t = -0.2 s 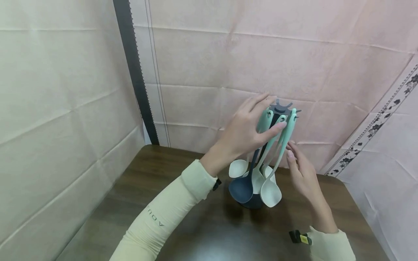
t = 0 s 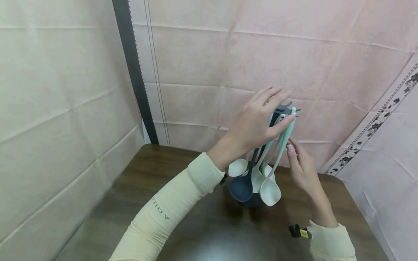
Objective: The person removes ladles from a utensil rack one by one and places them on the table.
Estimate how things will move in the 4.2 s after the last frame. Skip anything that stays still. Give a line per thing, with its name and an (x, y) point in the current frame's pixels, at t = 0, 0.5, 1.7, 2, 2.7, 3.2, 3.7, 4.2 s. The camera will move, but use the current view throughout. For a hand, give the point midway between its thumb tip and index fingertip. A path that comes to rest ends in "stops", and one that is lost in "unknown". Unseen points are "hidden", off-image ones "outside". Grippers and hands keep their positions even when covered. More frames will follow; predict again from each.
white ladle with mint handle: (268, 167) (268, 167) (272, 161) (276, 161) (280, 161) (288, 154) (289, 155) (294, 153)
dark grey utensil rack: (261, 150) (253, 161) (254, 166) stops
left hand: (290, 106) (295, 113) (292, 114) (297, 110) stops

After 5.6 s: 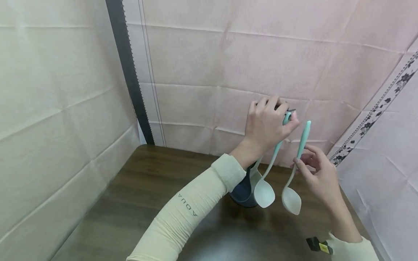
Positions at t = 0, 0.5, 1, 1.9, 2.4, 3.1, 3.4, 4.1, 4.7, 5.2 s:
white ladle with mint handle: (295, 167) (296, 173) (299, 179) (299, 190) (296, 203) (290, 220) (286, 225) (285, 234) (284, 240) (284, 240)
right hand: (296, 154) (297, 159) (303, 160) (301, 172) (296, 183) (288, 200) (283, 206) (280, 221) (279, 230) (280, 230)

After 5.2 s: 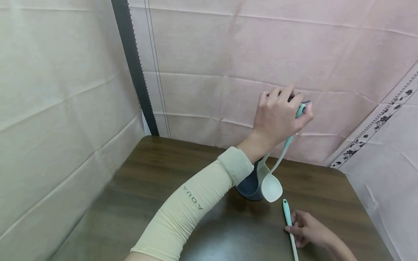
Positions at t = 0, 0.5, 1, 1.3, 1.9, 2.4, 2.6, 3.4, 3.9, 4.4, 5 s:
dark grey utensil rack: (257, 162) (258, 162) (257, 164) (257, 163) (257, 162) (257, 163) (257, 163) (265, 148) (268, 144) (267, 145) (265, 148)
right hand: (286, 226) (286, 227) (286, 228) (286, 228) (286, 228) (286, 228) (286, 228) (291, 223) (296, 187) (302, 152) (292, 138)

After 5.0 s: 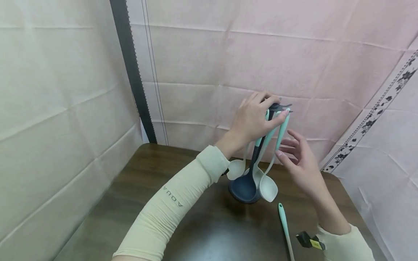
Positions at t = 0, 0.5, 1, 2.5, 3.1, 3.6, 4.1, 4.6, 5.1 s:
white ladle with mint handle: (274, 156) (273, 156) (275, 157) (280, 158) (281, 159) (280, 162) (279, 169) (281, 174) (279, 180)
right hand: (281, 140) (277, 139) (276, 139) (281, 139) (284, 140) (284, 142) (283, 147) (285, 153) (281, 160)

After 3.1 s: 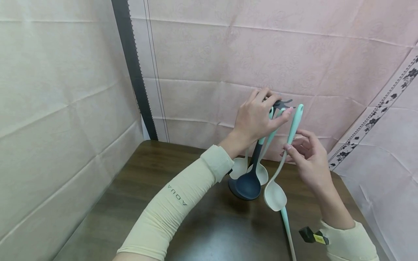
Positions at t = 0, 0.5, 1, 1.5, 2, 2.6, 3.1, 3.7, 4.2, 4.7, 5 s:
white ladle with mint handle: (284, 157) (283, 161) (282, 167) (284, 173) (281, 178) (279, 187) (274, 197) (272, 207) (271, 213) (271, 216) (270, 219)
right hand: (287, 138) (288, 140) (287, 146) (288, 151) (284, 158) (282, 165) (277, 174) (272, 183) (270, 189) (269, 192) (269, 195)

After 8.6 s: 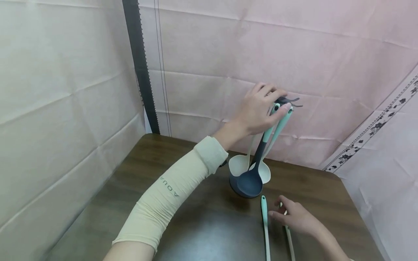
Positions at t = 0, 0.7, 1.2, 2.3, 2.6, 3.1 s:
white ladle with mint handle: (270, 146) (270, 146) (270, 146) (278, 147) (283, 149) (285, 153)
right hand: (270, 210) (278, 159) (277, 138) (277, 134) (280, 135) (282, 136)

